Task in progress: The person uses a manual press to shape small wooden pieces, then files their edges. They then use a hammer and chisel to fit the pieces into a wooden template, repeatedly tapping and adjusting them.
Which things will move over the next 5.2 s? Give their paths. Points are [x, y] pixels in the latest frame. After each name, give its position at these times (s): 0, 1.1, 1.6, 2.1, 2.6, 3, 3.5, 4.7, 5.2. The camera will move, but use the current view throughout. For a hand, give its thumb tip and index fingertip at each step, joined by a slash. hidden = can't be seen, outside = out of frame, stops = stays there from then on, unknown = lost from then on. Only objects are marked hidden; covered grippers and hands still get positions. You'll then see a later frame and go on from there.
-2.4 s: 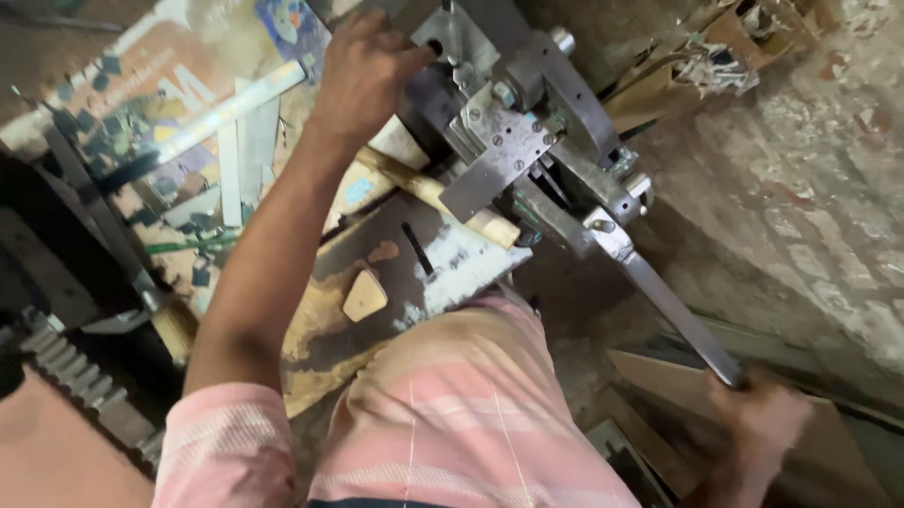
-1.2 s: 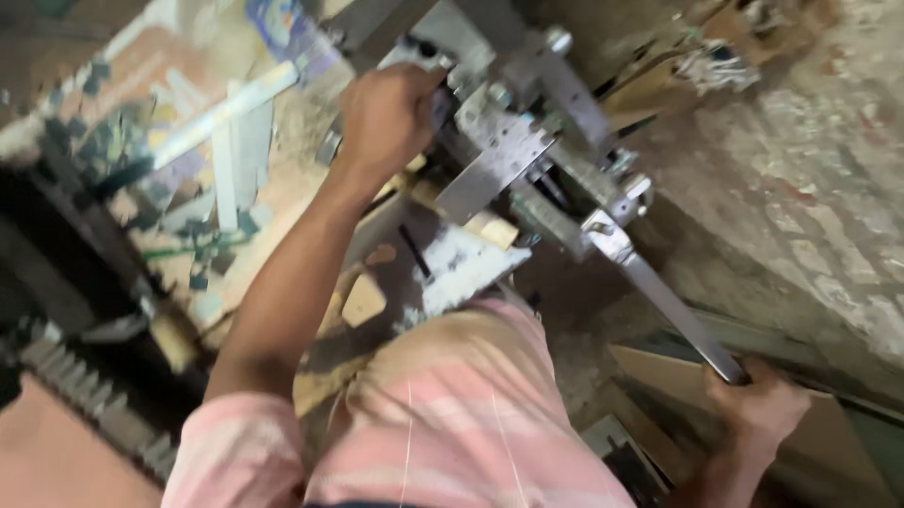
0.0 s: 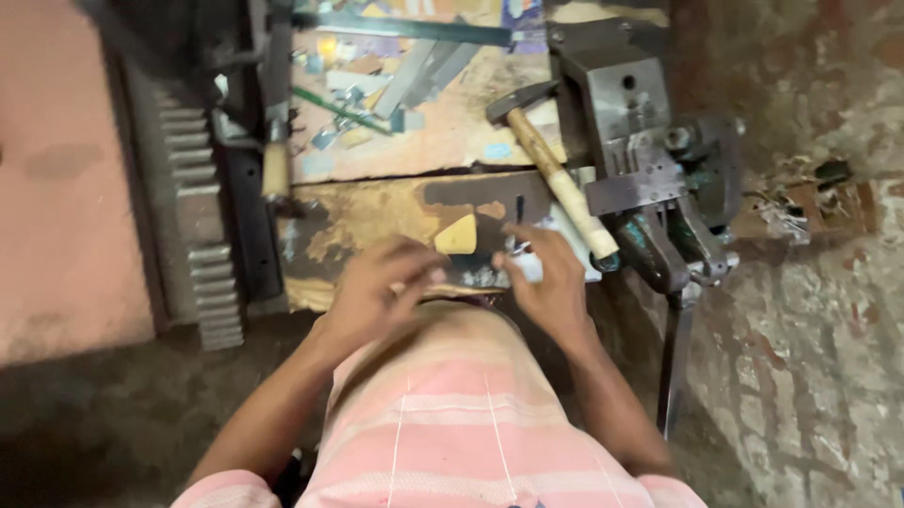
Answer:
dark steel strip: hidden [465, 196] [483, 206] [482, 208] [479, 207] [447, 175] [654, 116] [651, 170] [643, 163]
small wooden template block: [458, 236] [474, 225] [472, 235] [462, 238] [465, 239] [483, 237] [495, 272] stops
long steel press lever: [674, 364] [674, 364] [674, 364] [674, 364] [674, 364] [674, 364] [660, 379] [639, 453] [630, 433]
left hand: [431, 280]/[441, 257] [435, 242]/[442, 213] [435, 246]/[452, 213] [446, 237]/[446, 206] [430, 224]/[445, 228] [434, 208]/[428, 208] [611, 155]/[617, 141] [600, 175]/[626, 153] [602, 176]/[612, 169]
right hand: [494, 264]/[506, 240] [466, 255]/[481, 215] [457, 258]/[484, 236] [454, 254]/[480, 225] [456, 256]/[485, 227] [465, 247]/[489, 221] [627, 395]/[651, 398] [618, 495]/outside [609, 474]/[628, 481]

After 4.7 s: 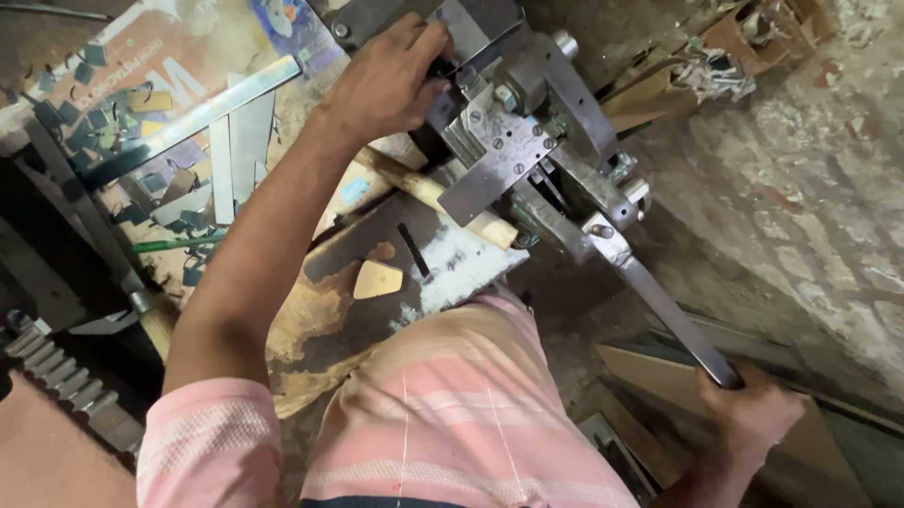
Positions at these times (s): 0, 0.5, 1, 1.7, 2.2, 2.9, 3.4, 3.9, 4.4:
dark steel strip: [480, 51] [464, 51] [329, 154] [274, 241] [276, 218] [282, 203] [268, 176] [371, 19] [414, 18]
small wooden template block: [376, 279] [376, 279] [376, 279] [286, 247] [262, 256] [224, 254] [276, 232] [303, 241] [303, 241]
long steel press lever: [675, 317] [652, 306] [475, 243] [475, 243] [475, 243] [475, 243] [475, 243] [613, 228] [647, 307]
left hand: [439, 91]/[439, 55] [438, 92]/[437, 81] [359, 197]/[357, 200] [288, 286]/[293, 262] [266, 263]/[264, 222] [248, 246]/[275, 218] [273, 222]/[278, 214] [361, 79]/[348, 59] [388, 68]/[385, 44]
right hand: [696, 356]/[723, 365] [674, 343]/[699, 339] [588, 234]/[603, 219] [331, 260]/[312, 213] [306, 261]/[308, 222] [287, 257]/[292, 216] [322, 241]/[321, 199] [613, 248]/[650, 244] [681, 350]/[712, 359]

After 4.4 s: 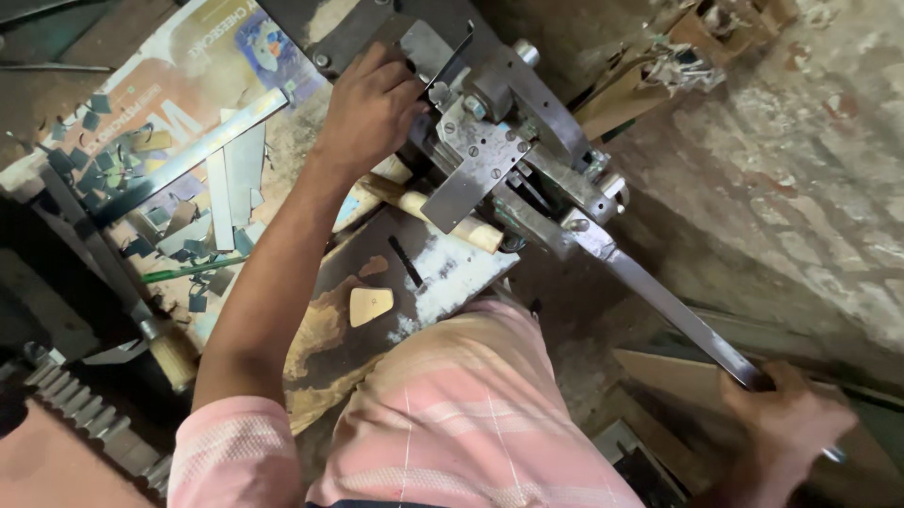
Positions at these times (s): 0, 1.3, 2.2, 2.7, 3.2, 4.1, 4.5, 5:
dark steel strip: [446, 65] [345, 184] [266, 284] [217, 287] [217, 298] [259, 258] [250, 266] [243, 273]
small wooden template block: [369, 305] [369, 305] [217, 354] [139, 374] [150, 369] hidden hidden hidden
wooden-handled hammer: [410, 202] [410, 202] [410, 202] [410, 202] [410, 202] [318, 221] [317, 297] [338, 224]
long steel press lever: [685, 320] [485, 260] stops
left hand: [421, 113]/[419, 92] [351, 239]/[349, 222] [261, 329]/[276, 296] [225, 336]/[212, 307] [249, 338]/[214, 299] [289, 291]/[247, 258] [273, 299]/[230, 264] [276, 302]/[229, 271]
right hand: [722, 360]/[754, 367] [541, 247]/[550, 232] [304, 319]/[300, 286] [263, 321]/[258, 287] [278, 316]/[253, 282] [292, 213]/[309, 205] [284, 294]/[299, 279] [294, 214]/[314, 201]

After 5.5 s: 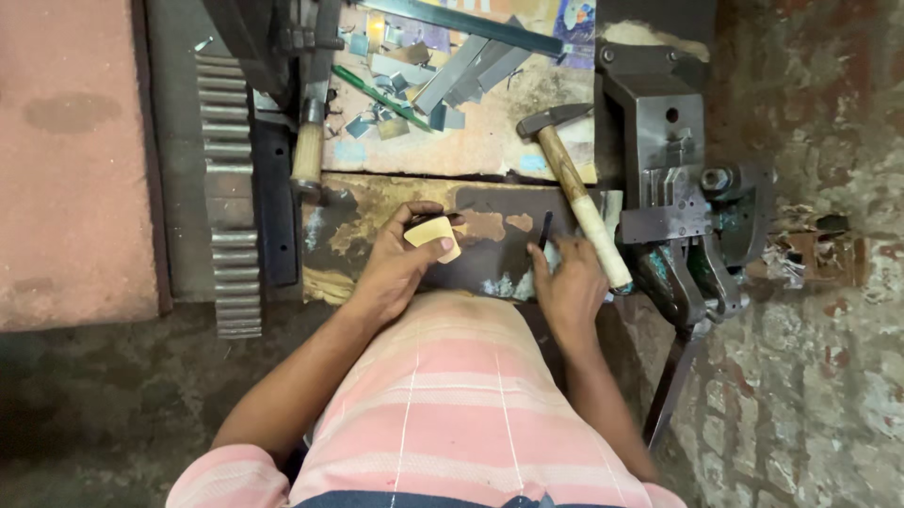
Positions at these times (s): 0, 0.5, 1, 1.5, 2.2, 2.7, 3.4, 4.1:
dark steel strip: [435, 216] [491, 277] [499, 283] [498, 285] [496, 285] [497, 232] [445, 197] [573, 219]
small wooden template block: [434, 238] [473, 282] [488, 277] [494, 281] [495, 283] [481, 238] [528, 253] [531, 263]
short black saw blade: [544, 233] [534, 244] [556, 261] [558, 255] [552, 261] [562, 226] stops
left hand: [449, 245]/[441, 210] [488, 306]/[483, 263] [488, 292]/[491, 231] [486, 297]/[497, 241] [483, 297]/[497, 247] [495, 246]/[486, 203] [445, 215]/[444, 212] [545, 229]/[551, 210]
right hand: [536, 248]/[553, 239] [519, 264]/[513, 259] [506, 282]/[509, 271] [507, 280]/[513, 266] [506, 275]/[516, 268] [523, 245]/[534, 223] [517, 259]/[498, 247] [581, 206]/[592, 175]

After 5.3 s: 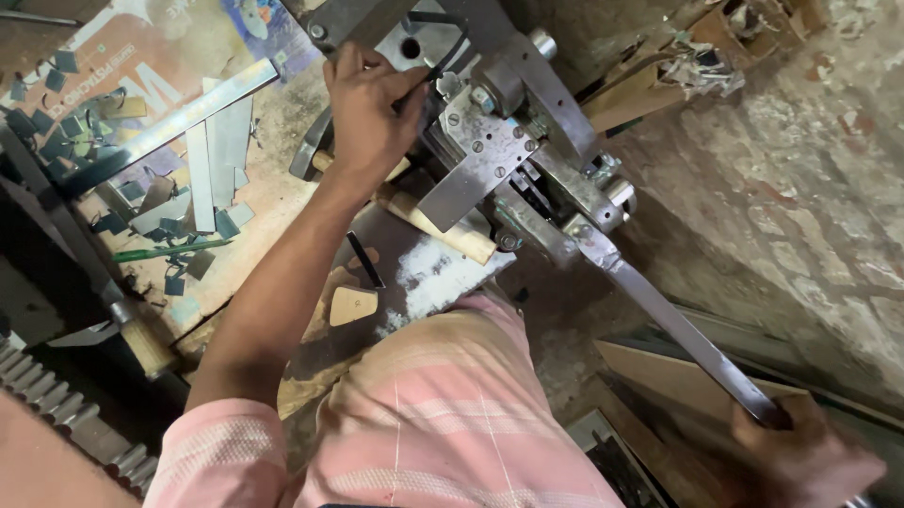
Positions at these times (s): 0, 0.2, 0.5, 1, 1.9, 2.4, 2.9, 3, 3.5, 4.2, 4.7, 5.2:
dark steel strip: [449, 54] [431, 30] [441, 40] [418, 34] [269, 314] [251, 314] [228, 291] [252, 293] [262, 284] [277, 275] [181, 236] [363, 23]
small wooden template block: [352, 305] [352, 305] [352, 305] [352, 305] [352, 305] [352, 305] [335, 253] [318, 265] [268, 309] [256, 325] [310, 281] [318, 310]
long steel press lever: [688, 339] [642, 318] [653, 320] [660, 317] [512, 273] [512, 273] [512, 273] [512, 273] [512, 273] [512, 273] [512, 273] [630, 262]
left hand: [424, 91]/[424, 70] [413, 99]/[424, 81] [416, 95]/[426, 89] [393, 90]/[415, 76] [255, 327]/[253, 286] [260, 309]/[273, 321] [244, 315]/[243, 296] [256, 313]/[254, 294] [261, 310]/[271, 285] [278, 309]/[284, 289] [216, 268]/[193, 259] [373, 70]/[371, 49]
right hand: [716, 385]/[747, 402] [664, 360]/[695, 371] [700, 365]/[730, 383] [688, 347]/[713, 354] [412, 484]/[388, 480] outside [330, 290]/[308, 247] [313, 300]/[283, 249] [275, 339]/[239, 287] [285, 342]/[243, 306] [344, 289]/[328, 245] [647, 306]/[674, 297]

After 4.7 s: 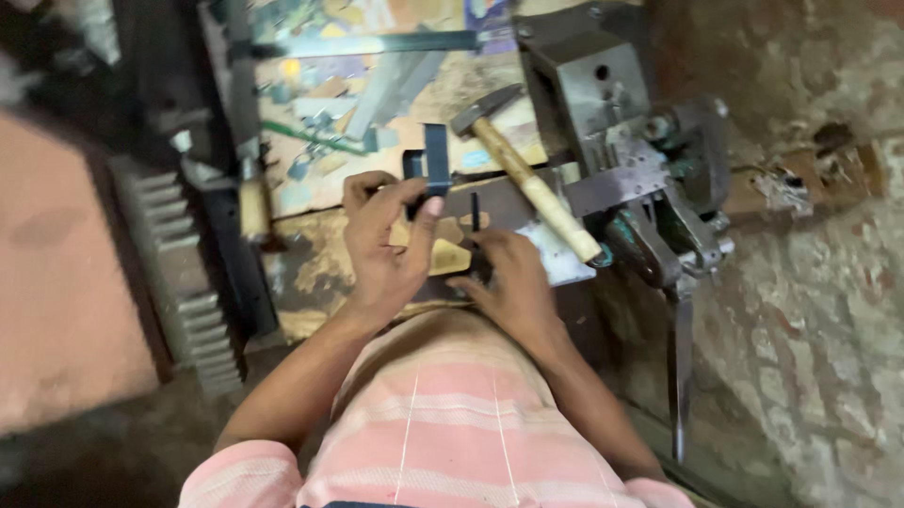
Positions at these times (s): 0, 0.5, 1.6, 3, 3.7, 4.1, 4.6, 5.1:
dark steel strip: [431, 165] [625, 105] [620, 131] [376, 253] [401, 246] [349, 195] [572, 87] [583, 108]
small wooden template block: [448, 257] [441, 285] [441, 285] [415, 255] [390, 283] [412, 248] [425, 289] [425, 289]
long steel press lever: [681, 373] [649, 381] [654, 440] [615, 339] [615, 339] [615, 339] [636, 361] [620, 423]
left hand: [435, 206]/[426, 188] [604, 137]/[617, 123] [580, 139]/[601, 138] [367, 254]/[378, 239] [385, 275]/[400, 251] [354, 217]/[355, 212] [546, 122]/[567, 104] [552, 139]/[560, 135]
right hand: [462, 280]/[480, 237] [638, 425]/[660, 428] [634, 453]/[647, 479] [419, 278]/[430, 225] [404, 299]/[401, 252] [407, 267]/[416, 221] [617, 381]/[634, 391] [607, 460]/[638, 471]

